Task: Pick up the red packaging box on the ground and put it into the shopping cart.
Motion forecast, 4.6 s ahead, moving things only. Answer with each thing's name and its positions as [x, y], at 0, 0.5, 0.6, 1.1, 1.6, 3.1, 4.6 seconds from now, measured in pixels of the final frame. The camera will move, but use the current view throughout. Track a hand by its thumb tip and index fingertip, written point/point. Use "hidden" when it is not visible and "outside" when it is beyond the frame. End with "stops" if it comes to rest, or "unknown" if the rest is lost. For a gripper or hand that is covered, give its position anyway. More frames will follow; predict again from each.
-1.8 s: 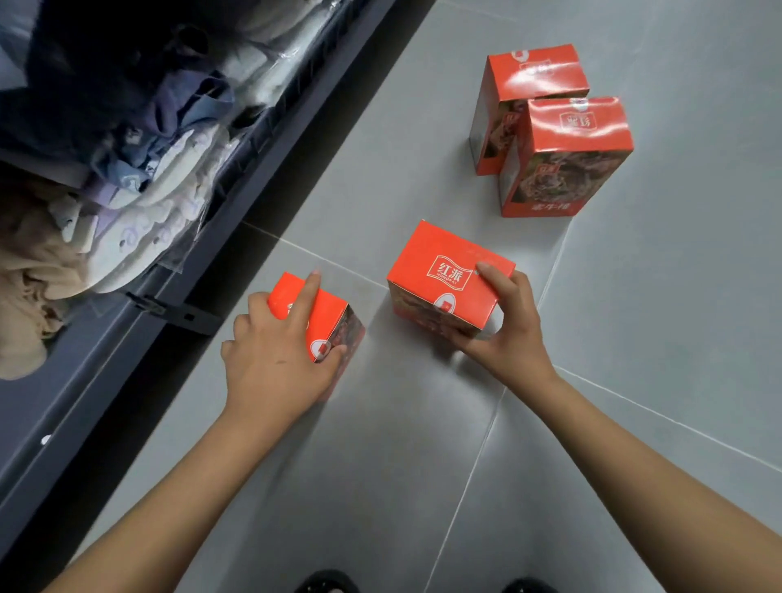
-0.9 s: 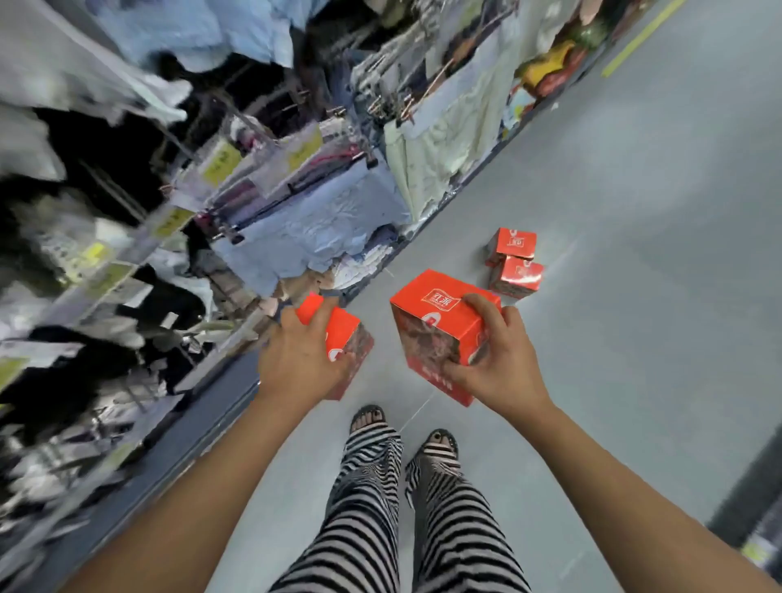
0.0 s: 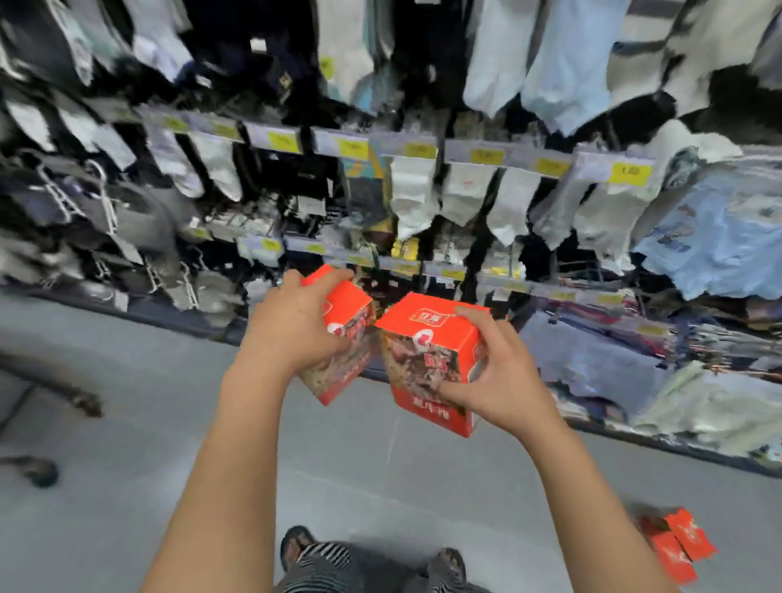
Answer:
red packaging box: [336, 333] [1, 357] outside outside outside outside outside
red packaging box: [433, 359] [108, 327] [45, 325] outside outside outside outside
left hand: [350, 340]/[350, 268] [19, 361]/outside outside outside outside outside outside
right hand: [438, 384]/[452, 309] [115, 343]/[115, 271] [56, 343]/[51, 270] outside outside outside outside

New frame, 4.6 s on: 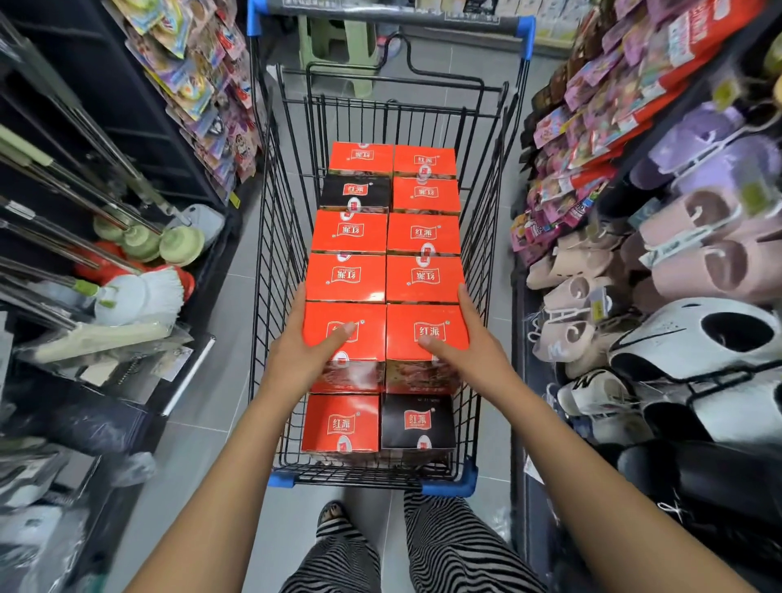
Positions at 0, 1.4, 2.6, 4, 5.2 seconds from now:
left hand: [359, 324]/[309, 278] outside unknown
right hand: [416, 334]/[461, 276] outside unknown

